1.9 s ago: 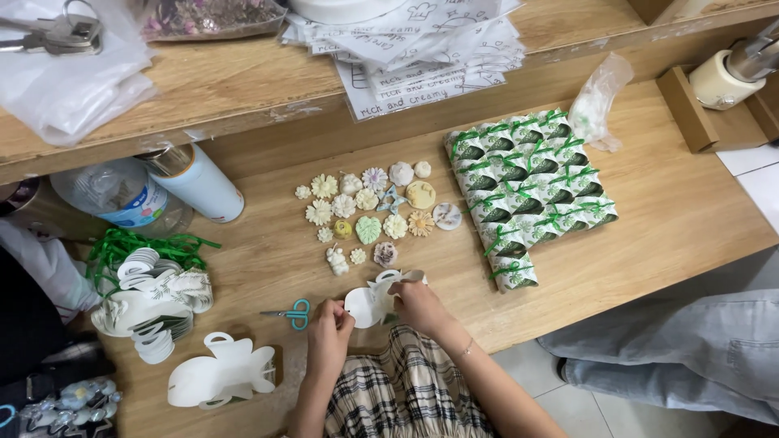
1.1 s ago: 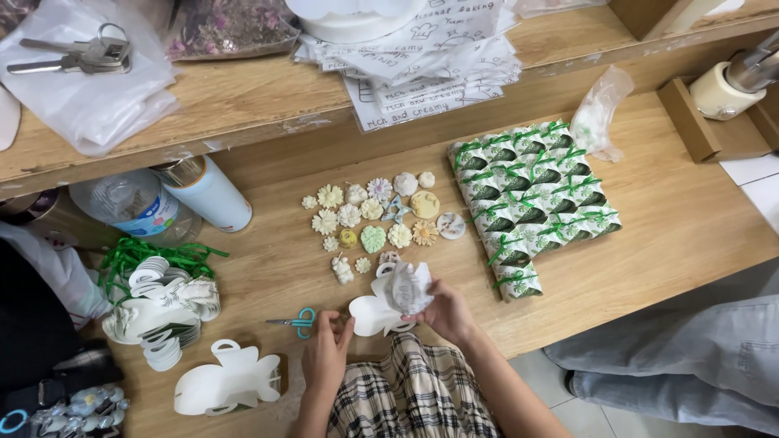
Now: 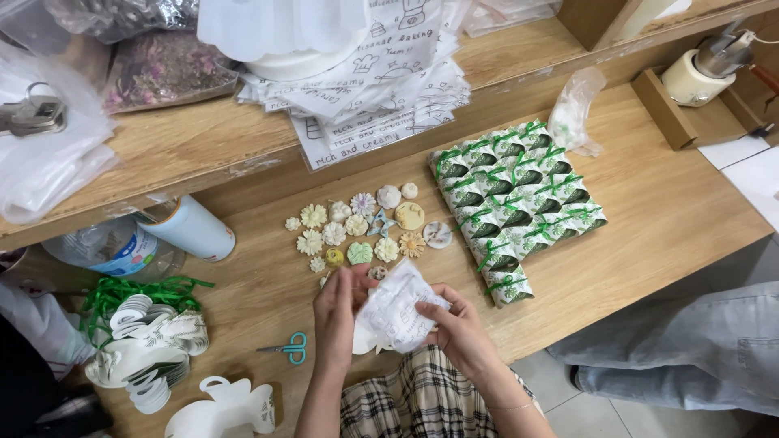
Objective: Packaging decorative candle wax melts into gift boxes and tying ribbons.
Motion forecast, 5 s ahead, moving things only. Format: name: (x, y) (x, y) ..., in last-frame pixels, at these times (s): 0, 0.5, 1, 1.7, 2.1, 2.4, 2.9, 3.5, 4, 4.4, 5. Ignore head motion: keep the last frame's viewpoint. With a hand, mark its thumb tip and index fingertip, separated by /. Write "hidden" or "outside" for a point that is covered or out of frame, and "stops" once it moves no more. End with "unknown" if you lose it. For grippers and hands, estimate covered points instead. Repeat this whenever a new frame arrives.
small printed plastic bag: (400, 307) (403, 306) (413, 326) (405, 300) (400, 292) (406, 310) (330, 310) (381, 388) (395, 364) (407, 359) (379, 379)
white rose wax melt: hidden hidden hidden (388, 290) (379, 282) (394, 290) (419, 281) (403, 266) (408, 280) (408, 274) (411, 284)
left hand: (351, 275)/(371, 269) (405, 315)/(394, 293) (416, 332)/(410, 297) (367, 283)/(384, 279) (357, 282)/(360, 266) (382, 291)/(385, 280) (274, 300)/(296, 291) (407, 317)/(378, 255) (414, 308)/(386, 251) (425, 301)/(384, 253) (400, 295)/(394, 267)
right hand: (422, 306)/(416, 295) (418, 301)/(434, 271) (428, 291)/(426, 288) (424, 337)/(418, 326) (445, 306)/(438, 292) (419, 304)/(406, 291) (440, 277)/(418, 273) (432, 252)/(405, 238) (442, 267)/(408, 261) (437, 281)/(409, 276) (446, 276)/(433, 281)

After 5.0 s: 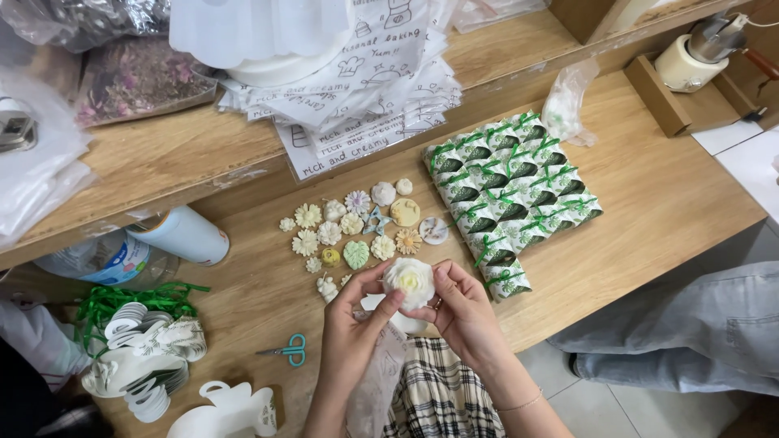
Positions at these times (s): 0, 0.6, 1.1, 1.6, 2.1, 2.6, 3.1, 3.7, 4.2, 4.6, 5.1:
unfolded white paper gift box: (397, 316) (397, 316) (397, 316) (397, 316) (397, 316) (389, 319) (388, 313) (384, 320) (368, 334) (365, 346) (312, 366)
small printed plastic bag: (380, 380) (399, 377) (406, 386) (425, 393) (440, 371) (373, 409) (382, 388) (380, 401) (375, 427) outside outside
white rose wax melt: (409, 282) (424, 275) (443, 294) (452, 302) (433, 274) (447, 258) (445, 244) (429, 241) (406, 273) stops
left hand: (398, 295)/(392, 266) (409, 292)/(400, 267) (437, 315)/(425, 272) (463, 327)/(445, 275) (446, 301)/(408, 263) (365, 359)/(351, 342) (373, 342)/(344, 324) (372, 356)/(349, 350) (360, 375)/(336, 366) (351, 380)/(327, 365) (270, 435)/(260, 416)
right hand: (444, 273)/(431, 279) (445, 285)/(436, 264) (473, 277)/(445, 279) (482, 269)/(445, 278) (458, 281)/(434, 269) (467, 253)/(444, 248) (459, 217)/(428, 218) (425, 258)/(423, 235) (400, 279)/(406, 261) (396, 296)/(397, 285) (335, 350)/(310, 337)

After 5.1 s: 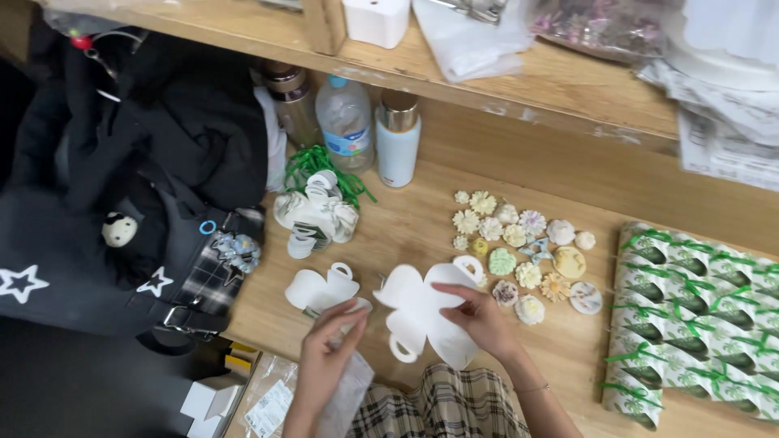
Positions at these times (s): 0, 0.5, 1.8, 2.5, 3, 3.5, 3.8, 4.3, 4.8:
unfolded white paper gift box: (426, 311) (321, 293) (362, 288) stops
small printed plastic bag: (344, 395) (315, 384) (431, 330) (562, 327) (572, 350) (566, 385) (691, 392) outside outside
left hand: (368, 330)/(370, 312) (309, 341)/(309, 327) (441, 279)/(434, 269) (550, 287)/(543, 284) (585, 361)/(575, 286) (579, 338)/(569, 334) outside outside outside
right hand: (442, 317)/(432, 291) (336, 302)/(324, 282) (456, 345)/(481, 296) (634, 359)/(635, 338) (591, 371)/(585, 371) (613, 411)/(609, 379) outside outside outside

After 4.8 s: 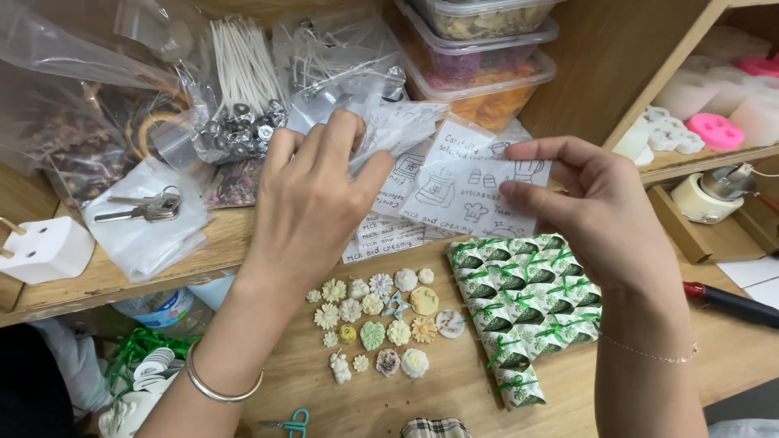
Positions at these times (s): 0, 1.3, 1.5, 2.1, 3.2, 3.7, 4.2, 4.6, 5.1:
small printed plastic bag: (477, 183) (433, 148) (438, 160) hidden hidden hidden hidden hidden hidden
leaf-print gift box with green ribbon: (520, 387) (520, 387) (520, 387) (520, 387) (460, 407) (394, 381) (391, 377) (387, 374) (376, 364)
left hand: (360, 168)/(370, 163) (373, 160)/(383, 154) (380, 161)/(406, 148) (413, 238)/(405, 179) (434, 387)/(447, 360) (393, 374)/(388, 339) (402, 377)/(377, 335) (394, 369)/(371, 336) (392, 367)/(352, 333)
right hand: (513, 192)/(512, 154) (436, 143)/(449, 149) (429, 144)/(440, 143) (564, 274)/(557, 266) (472, 365)/(461, 353) (428, 374)/(426, 355) (420, 363)/(428, 356) (434, 366)/(435, 360) (459, 336)/(459, 325)

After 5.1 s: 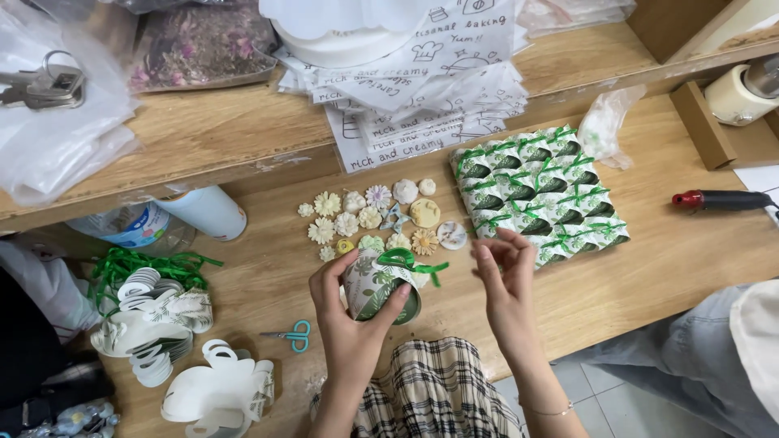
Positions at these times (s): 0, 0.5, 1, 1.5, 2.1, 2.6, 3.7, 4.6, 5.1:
leaf-print gift box with green ribbon: (382, 287) (386, 297) (400, 313) (400, 312) (394, 312) (391, 312) (392, 315) (366, 321) (367, 318)
left hand: (403, 292)/(357, 255) (409, 300)/(363, 261) (419, 323)/(391, 271) (422, 327)/(393, 275) (413, 324)/(388, 274) (410, 322)/(384, 274) (410, 323)/(380, 276) (385, 323)/(356, 281) (381, 317)/(355, 277)
right hand: (477, 257)/(478, 246) (430, 299)/(431, 289) (437, 311)/(436, 304) (444, 304)/(436, 309) (458, 286)/(454, 292) (441, 297)/(429, 304) (419, 308)/(417, 280) (424, 341)/(414, 327) (441, 308)/(429, 296)

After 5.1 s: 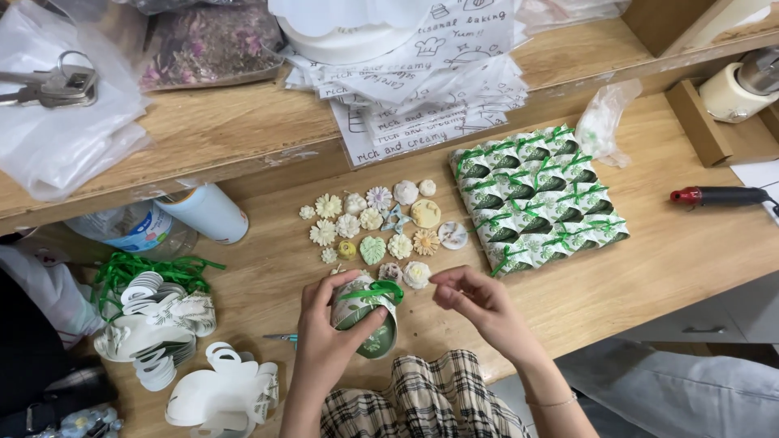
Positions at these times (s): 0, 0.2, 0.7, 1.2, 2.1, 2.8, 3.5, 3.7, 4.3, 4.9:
leaf-print gift box with green ribbon: (368, 315) (382, 330) (373, 315) (391, 326) (387, 324) (390, 337) (386, 341) stops
left hand: (382, 314)/(355, 274) (395, 326)/(379, 286) (392, 315)/(359, 279) (406, 323)/(382, 286) (399, 322)/(376, 286) (408, 342)/(382, 293) (401, 358)/(387, 300) (395, 352)/(380, 294) (399, 353)/(385, 295) (401, 340)/(378, 298)
right hand: (441, 304)/(428, 293) (422, 309)/(409, 294) (425, 365)/(428, 365) (428, 311)/(423, 308) (420, 309)/(415, 305) (416, 323)/(421, 310) (420, 307)/(411, 311) (449, 271)/(434, 269) (408, 332)/(416, 321) (417, 314)/(423, 301)

